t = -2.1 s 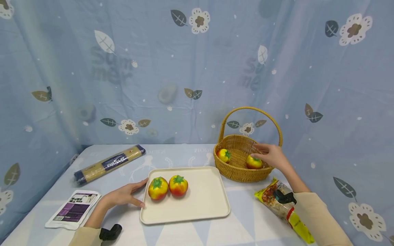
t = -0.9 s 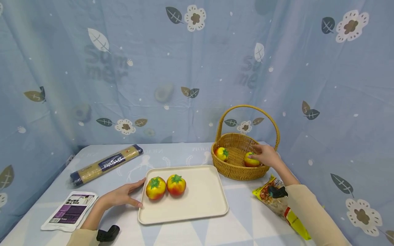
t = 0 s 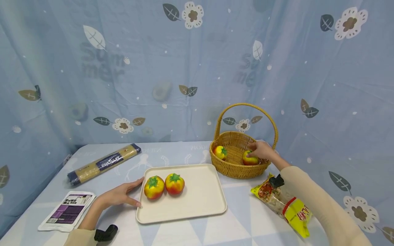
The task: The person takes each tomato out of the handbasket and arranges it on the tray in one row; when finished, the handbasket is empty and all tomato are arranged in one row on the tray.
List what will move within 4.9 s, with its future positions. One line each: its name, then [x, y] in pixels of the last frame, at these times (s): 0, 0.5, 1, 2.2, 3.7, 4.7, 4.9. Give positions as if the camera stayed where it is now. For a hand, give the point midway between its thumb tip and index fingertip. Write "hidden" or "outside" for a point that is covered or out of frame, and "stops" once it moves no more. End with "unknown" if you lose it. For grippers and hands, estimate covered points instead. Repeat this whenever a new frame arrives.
yellow-red tomato: [250, 159] [250, 158] [250, 158] [248, 149] [223, 162] [198, 177] [195, 180]
right hand: [245, 151] [246, 153] [247, 156] [245, 146] [222, 160] [196, 174] [193, 177]

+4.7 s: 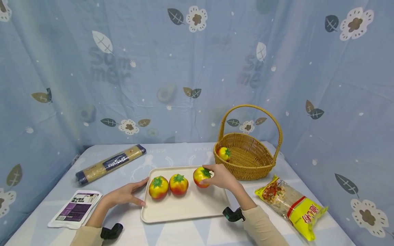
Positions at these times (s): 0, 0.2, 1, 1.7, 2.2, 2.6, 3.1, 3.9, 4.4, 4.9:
right hand: [199, 175] [197, 177] [194, 182] [194, 181] [198, 176] [203, 169] [210, 162] [218, 158] [223, 154] [226, 152]

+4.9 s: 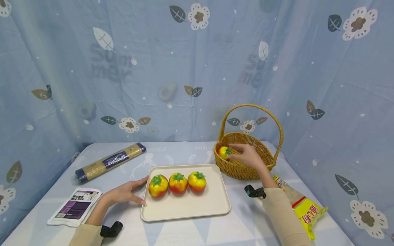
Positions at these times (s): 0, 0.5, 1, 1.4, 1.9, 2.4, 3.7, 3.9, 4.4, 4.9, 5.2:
yellow-red tomato: [224, 152] [224, 152] [224, 152] [224, 152] [224, 152] [224, 152] [224, 154] [224, 154] [229, 153] [235, 149] [233, 150]
right hand: [227, 151] [229, 147] [229, 145] [230, 145] [229, 150] [226, 151] [222, 151] [222, 152] [228, 150] [232, 145] [232, 145]

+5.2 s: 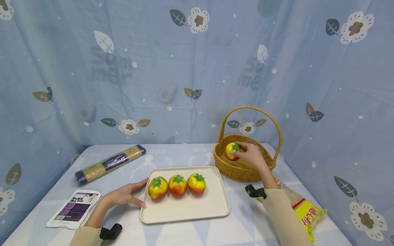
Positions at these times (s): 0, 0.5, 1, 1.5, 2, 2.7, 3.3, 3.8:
yellow-red tomato: [233, 152] [233, 154] [226, 158] [217, 169] [215, 176] [215, 181] stops
right hand: [232, 148] [232, 151] [226, 155] [216, 166] [212, 173] [210, 178] stops

